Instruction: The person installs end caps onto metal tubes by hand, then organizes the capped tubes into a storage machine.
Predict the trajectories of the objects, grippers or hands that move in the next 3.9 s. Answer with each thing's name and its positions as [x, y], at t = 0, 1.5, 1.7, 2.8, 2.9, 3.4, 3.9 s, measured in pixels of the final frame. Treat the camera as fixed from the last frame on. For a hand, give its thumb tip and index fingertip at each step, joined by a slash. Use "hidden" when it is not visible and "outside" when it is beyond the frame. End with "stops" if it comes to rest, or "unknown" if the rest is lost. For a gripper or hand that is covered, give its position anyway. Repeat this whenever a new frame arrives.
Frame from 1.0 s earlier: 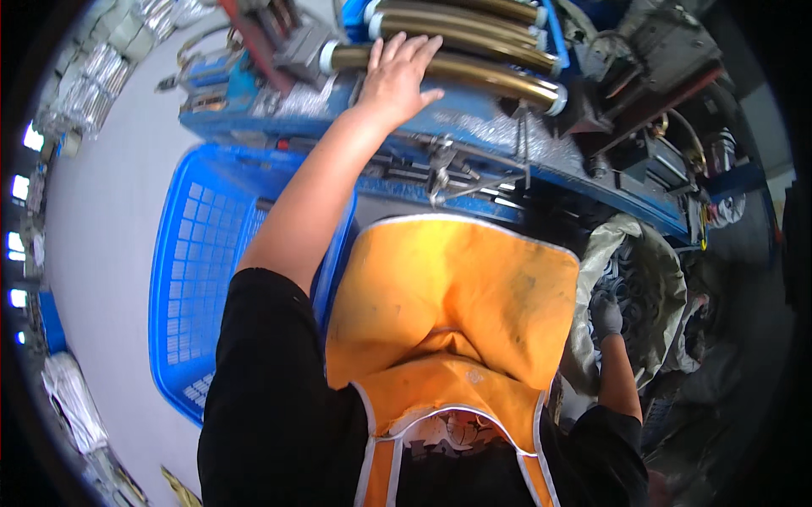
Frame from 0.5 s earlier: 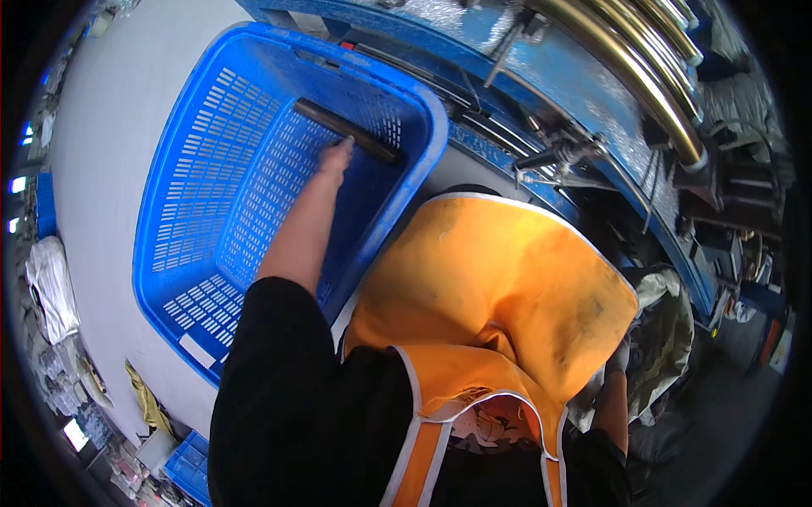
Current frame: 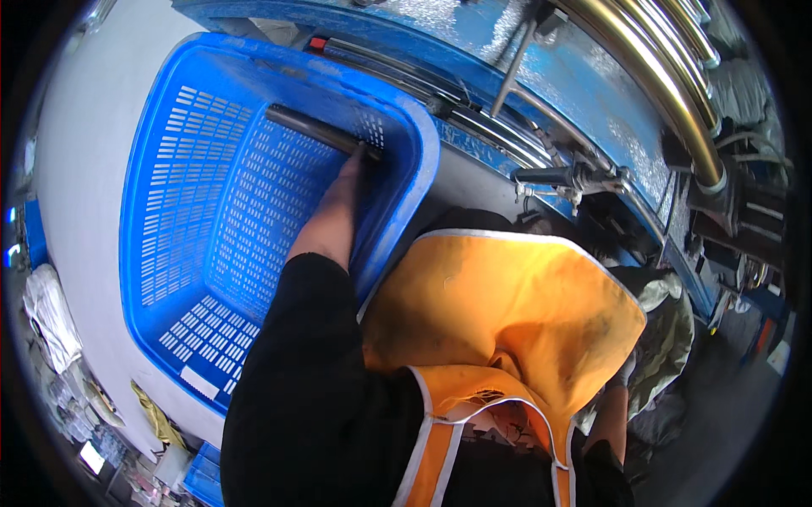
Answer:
bronze metal tube: [324, 132] [505, 351] [497, 349] [560, 286] [484, 258] [530, 297] [513, 334]
white plastic end cap: hidden [617, 386] [602, 379] [546, 178] [480, 142] [405, 213] [328, 290]
white plastic end cap: hidden hidden hidden hidden hidden [660, 356] [605, 377]
left hand: [366, 142]/[381, 143] [467, 368]/[494, 328] [465, 363]/[491, 328] [587, 361]/[632, 204] [563, 298]/[601, 169] [502, 329]/[542, 281] [487, 358]/[516, 314]
right hand: [629, 346]/[624, 336] [611, 396]/[614, 374] [603, 389]/[604, 373] [606, 371]/[615, 370] [612, 369]/[618, 367] [663, 373]/[663, 351] [597, 387]/[637, 348]

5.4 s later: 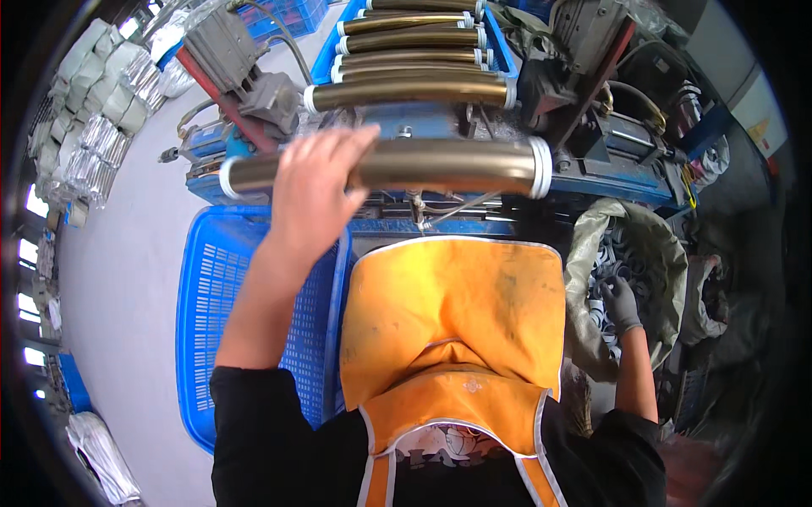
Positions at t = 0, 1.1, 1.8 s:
bronze metal tube: [384, 166] [408, 110] [410, 112]
white plastic end cap: [228, 177] [308, 119] [326, 121]
white plastic end cap: [540, 167] [508, 112] hidden
left hand: [353, 181]/[374, 128] [405, 123]/[407, 89] [345, 358]/[329, 333]
right hand: [605, 281]/[606, 275] [601, 286]/[602, 283] [423, 98]/[408, 62]

